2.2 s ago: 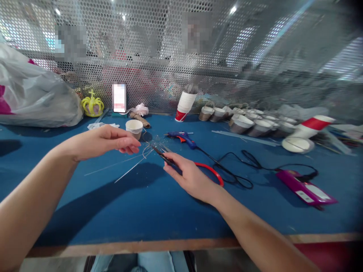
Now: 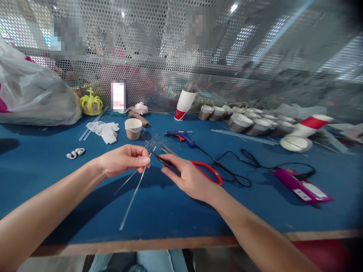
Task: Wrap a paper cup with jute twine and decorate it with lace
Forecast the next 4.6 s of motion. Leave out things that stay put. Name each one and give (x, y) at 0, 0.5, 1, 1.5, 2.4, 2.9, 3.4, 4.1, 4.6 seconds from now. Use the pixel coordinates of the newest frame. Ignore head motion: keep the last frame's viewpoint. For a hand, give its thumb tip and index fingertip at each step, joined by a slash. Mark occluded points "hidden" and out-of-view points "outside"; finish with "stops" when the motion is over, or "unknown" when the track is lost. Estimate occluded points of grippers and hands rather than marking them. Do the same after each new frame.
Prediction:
dark blue-handled pliers: (163, 162) (163, 157) (163, 154) (163, 155) (162, 162) (161, 162) (162, 160) (163, 159) (161, 155)
thin silver wire strands: (145, 169) (142, 166) (146, 161) (146, 158) (145, 164) (148, 153) (150, 152) (149, 150) (150, 154)
left hand: (155, 161)/(143, 167) (150, 155)/(148, 160) (154, 157)/(149, 162) (155, 165)/(141, 166) (152, 159)/(145, 166) (143, 157)/(140, 164) (151, 161)/(142, 163) (146, 157)/(140, 160) (157, 163)/(144, 164)

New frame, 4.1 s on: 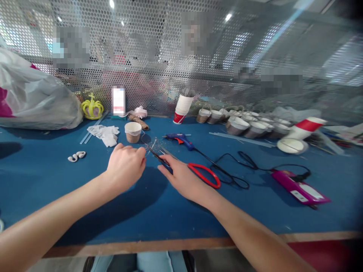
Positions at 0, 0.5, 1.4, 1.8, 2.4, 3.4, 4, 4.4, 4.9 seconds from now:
left hand: (146, 159)/(140, 162) (156, 165)/(143, 166) (145, 158)/(143, 163) (149, 156)/(144, 162) (145, 158)/(139, 163) (148, 156)/(148, 161) (149, 155)/(147, 163) (140, 158)/(136, 163) (151, 166)/(140, 170)

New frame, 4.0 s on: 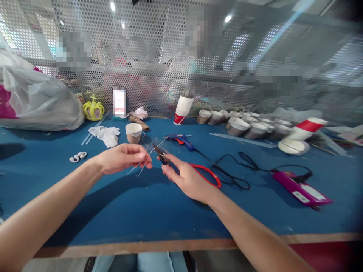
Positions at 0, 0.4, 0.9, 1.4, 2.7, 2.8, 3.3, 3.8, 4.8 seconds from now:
thin silver wire strands: (151, 152) (150, 151) (152, 151) (153, 149) (152, 150) (153, 150) (154, 148) (155, 146) (157, 144)
left hand: (150, 155)/(148, 163) (141, 158)/(137, 163) (151, 166)/(141, 170) (149, 160)/(145, 167) (154, 164)/(144, 169) (146, 161)/(140, 166) (152, 164)/(144, 170) (151, 162)/(143, 165) (152, 154)/(150, 163)

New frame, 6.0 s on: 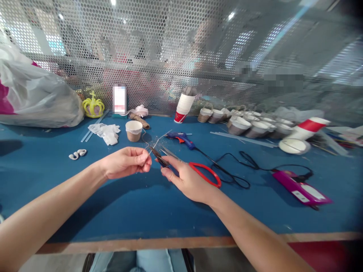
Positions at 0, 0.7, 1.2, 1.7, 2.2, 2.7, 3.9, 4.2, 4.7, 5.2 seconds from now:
thin silver wire strands: (157, 142) (157, 139) (159, 138) (159, 136) (158, 135) (156, 140) (157, 137) (158, 135) (156, 137) (143, 142)
left hand: (151, 155)/(145, 164) (155, 162)/(143, 166) (148, 154)/(146, 161) (153, 154)/(149, 163) (157, 161)/(144, 165) (150, 157)/(140, 162) (150, 156)/(146, 163) (151, 154)/(143, 161) (145, 152)/(142, 158) (133, 140)/(137, 144)
right hand: (160, 167)/(153, 162) (159, 166)/(154, 160) (161, 164)/(154, 159) (160, 163)/(154, 160) (161, 164)/(155, 160) (158, 168)/(153, 162) (159, 168)/(156, 167) (159, 167)/(155, 164) (159, 168)/(155, 165) (168, 167)/(157, 167)

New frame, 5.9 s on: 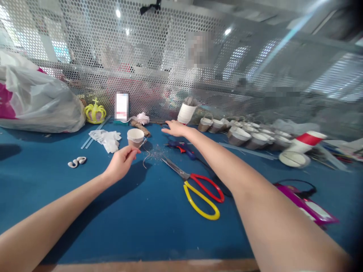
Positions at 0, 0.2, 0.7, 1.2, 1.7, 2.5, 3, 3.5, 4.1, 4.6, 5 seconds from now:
dark blue-handled pliers: (166, 124) (160, 128) (161, 133) stops
thin silver wire strands: (142, 144) (147, 146) (156, 147) (174, 160) (175, 161) (171, 160) (173, 161) (169, 162) (169, 163) (169, 165) (167, 167)
left hand: (137, 151)/(140, 153) (140, 154)/(143, 156) (152, 156)/(149, 161) (160, 179)/(158, 183) (158, 179)/(157, 184) (159, 182)/(154, 187) (159, 172)/(157, 183) (159, 173)/(159, 182) (160, 172)/(161, 181) (162, 173)/(161, 182) (156, 167)/(157, 180)
right hand: (162, 130)/(164, 124) (159, 130)/(159, 126) (147, 150)/(149, 153) (166, 160)/(166, 168) (169, 161)/(169, 169) (164, 160)/(164, 169) (158, 165)/(162, 171) (167, 157)/(167, 163) (166, 160)/(169, 164) (162, 164)/(164, 168) (173, 153)/(175, 160)

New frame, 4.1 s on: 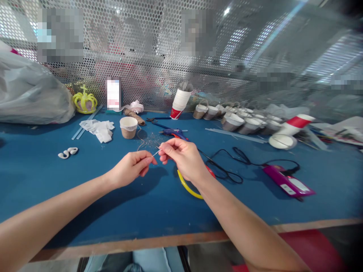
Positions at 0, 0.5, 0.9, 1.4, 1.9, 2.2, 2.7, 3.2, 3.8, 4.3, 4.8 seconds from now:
thin silver wire strands: (162, 147) (162, 150) (160, 151) (163, 147) (167, 146) (166, 147) (165, 144) (163, 146) (158, 150) (156, 154) (151, 160)
left hand: (153, 158)/(155, 166) (155, 158)/(155, 167) (148, 152)/(151, 165) (154, 164)/(148, 169) (153, 163)/(148, 171) (155, 165)/(150, 172) (154, 164)/(148, 172) (153, 165)/(150, 173) (157, 168)/(155, 167) (159, 159)/(156, 172) (168, 151)/(160, 161)
right hand: (159, 144)/(162, 149) (154, 148)/(158, 153) (166, 137)/(169, 144) (157, 147)/(158, 151) (154, 152)/(156, 155) (153, 154)/(156, 157) (154, 152)/(154, 154) (157, 148)/(159, 149) (154, 147)/(155, 152) (156, 144)/(156, 150) (158, 142)/(159, 148)

